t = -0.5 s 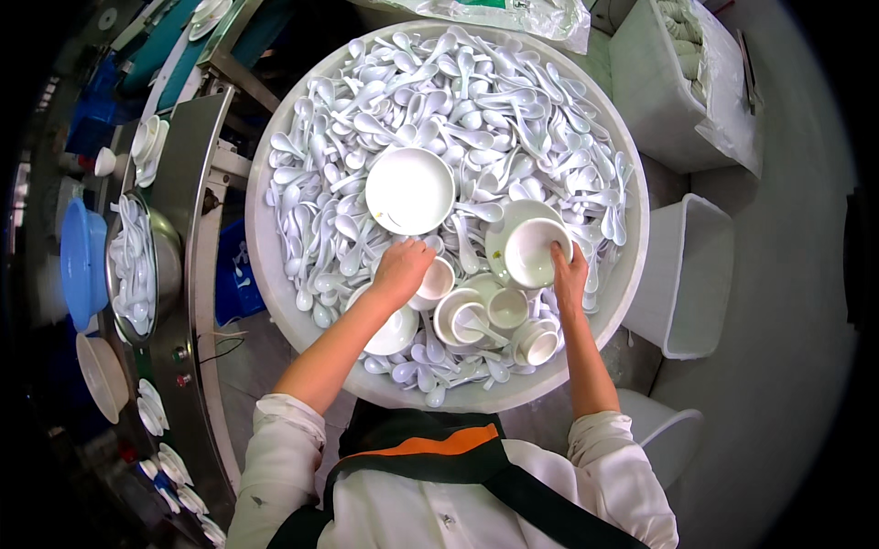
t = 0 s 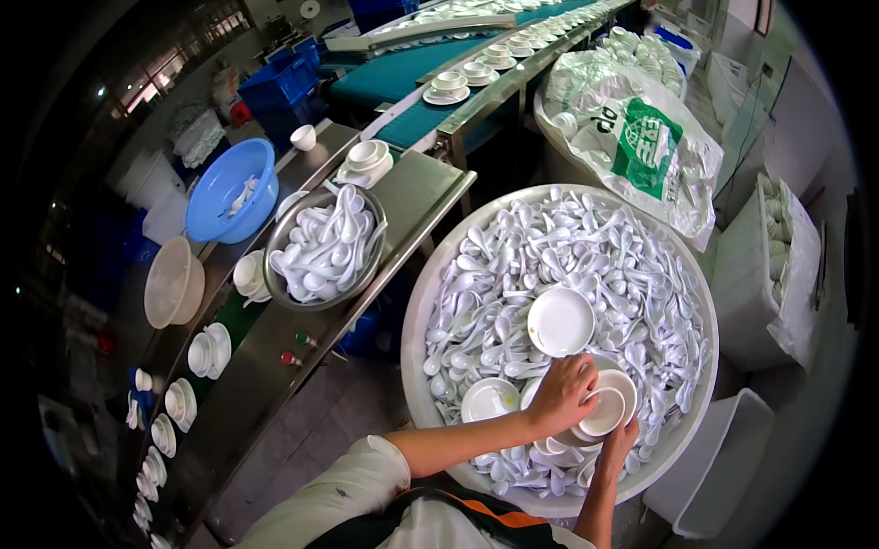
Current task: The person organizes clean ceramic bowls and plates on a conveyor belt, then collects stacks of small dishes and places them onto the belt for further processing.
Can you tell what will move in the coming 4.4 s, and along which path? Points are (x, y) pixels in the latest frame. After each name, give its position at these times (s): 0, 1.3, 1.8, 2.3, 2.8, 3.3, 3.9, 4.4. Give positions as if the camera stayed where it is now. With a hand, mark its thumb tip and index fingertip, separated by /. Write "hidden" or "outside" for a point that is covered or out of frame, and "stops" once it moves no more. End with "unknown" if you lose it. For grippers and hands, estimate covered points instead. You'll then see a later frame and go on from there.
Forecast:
white ceramic plate: (595, 395) (410, 148) (409, 129) (407, 128) (383, 129) stops
white ceramic bowl: (610, 401) (416, 143) (417, 123) (414, 119) (375, 117) (375, 117) (375, 117) hidden
small white ceramic bowl: (600, 410) (416, 139) (418, 119) (414, 114) (376, 113) (376, 113) (376, 113) hidden
white ceramic spoon: hidden hidden hidden hidden (338, 239) (355, 95) hidden hidden
left hand: (592, 395)/(590, 381) (241, 418)/(247, 419) (246, 416)/(252, 415) (254, 403)/(256, 401) (272, 350)/(271, 349) (273, 359)/(276, 358) (275, 362)/(273, 361) (234, 381)/(230, 378)
right hand: (617, 405)/(615, 398) (432, 140)/(444, 147) (420, 137)/(409, 120) (407, 143)/(405, 141) (350, 236)/(329, 221) (357, 102)/(362, 99) (416, 128)/(418, 116) (316, 139)/(309, 135)

